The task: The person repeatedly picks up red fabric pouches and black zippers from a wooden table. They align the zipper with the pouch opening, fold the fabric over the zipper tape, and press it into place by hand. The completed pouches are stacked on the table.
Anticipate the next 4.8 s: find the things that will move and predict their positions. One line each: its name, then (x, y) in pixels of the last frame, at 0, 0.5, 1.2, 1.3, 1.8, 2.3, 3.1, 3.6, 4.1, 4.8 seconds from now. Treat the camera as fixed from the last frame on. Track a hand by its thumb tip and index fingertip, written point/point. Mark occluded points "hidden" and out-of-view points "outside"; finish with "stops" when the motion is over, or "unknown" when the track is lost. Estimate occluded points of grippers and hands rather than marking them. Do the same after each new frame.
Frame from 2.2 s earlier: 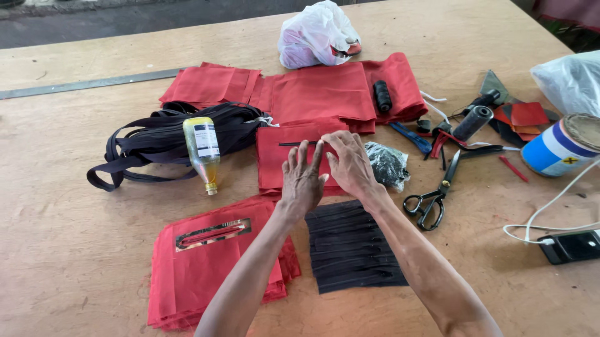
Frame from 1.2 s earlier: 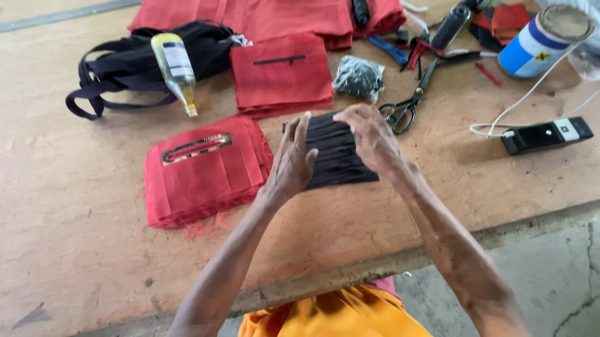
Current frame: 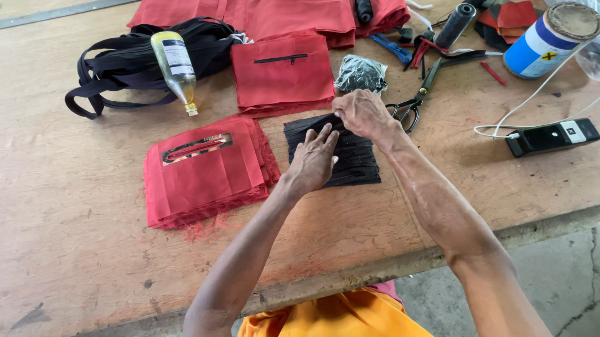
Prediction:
black zipper: hidden hidden (313, 230) (312, 231) (302, 218) (267, 230) (294, 219) (293, 218) (296, 244) (296, 244)
left hand: (334, 161)/(334, 131) (336, 152)/(335, 141) (303, 240)/(303, 230) (301, 240)/(302, 226) (305, 229)/(303, 217) (282, 246)/(288, 232) (295, 217)/(294, 208) (284, 219)/(285, 208) (265, 208)/(261, 194) (258, 194)/(220, 161)
right hand: (336, 108)/(337, 111) (345, 145)/(342, 146) (325, 226)/(325, 204) (322, 227)/(322, 205) (312, 223)/(318, 205) (321, 219)/(320, 203) (319, 208)/(320, 204) (320, 209)/(321, 205) (306, 200)/(304, 197) (246, 180)/(250, 166)

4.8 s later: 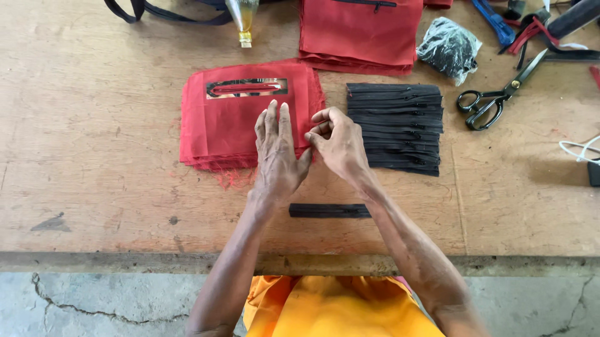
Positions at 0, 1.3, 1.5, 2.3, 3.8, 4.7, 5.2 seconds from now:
red fabric pouch panel with slit: (246, 112) (219, 98) (202, 103) (315, 157) (343, 262) (334, 247) (333, 240)
left hand: (311, 152)/(281, 105) (210, 112)/(225, 103) (182, 137)/(194, 112) (263, 160)/(259, 141) (301, 233)/(300, 226) (276, 229)/(280, 225) (289, 221)/(276, 209)
right hand: (305, 134)/(312, 119) (279, 135)/(289, 91) (259, 123)/(276, 84) (368, 129)/(365, 119) (395, 239)/(396, 232) (380, 228)/(389, 221) (378, 226)/(385, 220)

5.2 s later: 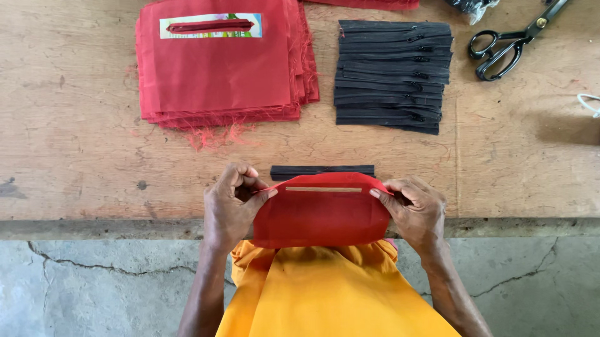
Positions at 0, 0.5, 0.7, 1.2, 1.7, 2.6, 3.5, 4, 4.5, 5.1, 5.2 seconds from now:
red fabric pouch panel with slit: (322, 211) (322, 208) (321, 205) (321, 201) (323, 200) (321, 196) (319, 196) (316, 197) (316, 196) stops
left hand: (272, 189)/(255, 178) (272, 187)/(256, 174) (267, 185)/(252, 170) (268, 177)/(251, 167) (271, 178)/(253, 167) (271, 179)/(255, 168) (277, 183)/(254, 150) (274, 182)/(252, 149) (273, 179)/(254, 149) (270, 184)/(287, 166) (275, 181)/(285, 167)
right hand: (374, 193)/(383, 186) (374, 190)/(386, 182) (375, 185)/(385, 176) (374, 177)/(381, 170) (373, 175)/(381, 170) (363, 180)/(363, 175) (349, 181)/(348, 174) (325, 182)/(323, 174) (326, 182)/(323, 172) (341, 183)/(335, 165) (351, 181)/(349, 166)

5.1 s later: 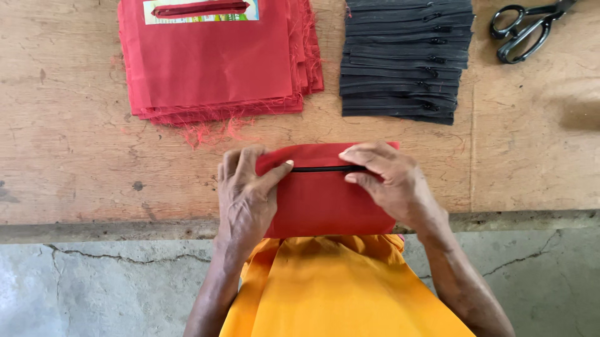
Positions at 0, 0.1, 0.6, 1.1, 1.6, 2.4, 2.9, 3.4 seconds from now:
black zipper: (325, 168) (325, 168) (325, 168) (325, 168) (325, 168) (366, 198) (398, 221) (424, 158)
red fabric pouch panel with slit: (326, 191) (326, 192) (328, 196) (329, 194) (333, 194) (359, 222) (397, 242) (415, 197)
left hand: (271, 182)/(289, 162) (277, 179)/(288, 164) (335, 177)/(340, 173) (292, 173)/(290, 172) (310, 181)/(314, 133) (373, 206)/(377, 196) (343, 236)/(361, 225) (355, 176)/(365, 166)
right hand: (348, 180)/(342, 160) (359, 177)/(357, 161) (355, 179)/(352, 168) (386, 180)/(386, 169) (377, 158)/(381, 153) (380, 199)/(389, 178) (446, 217)/(447, 207) (474, 157)/(483, 143)

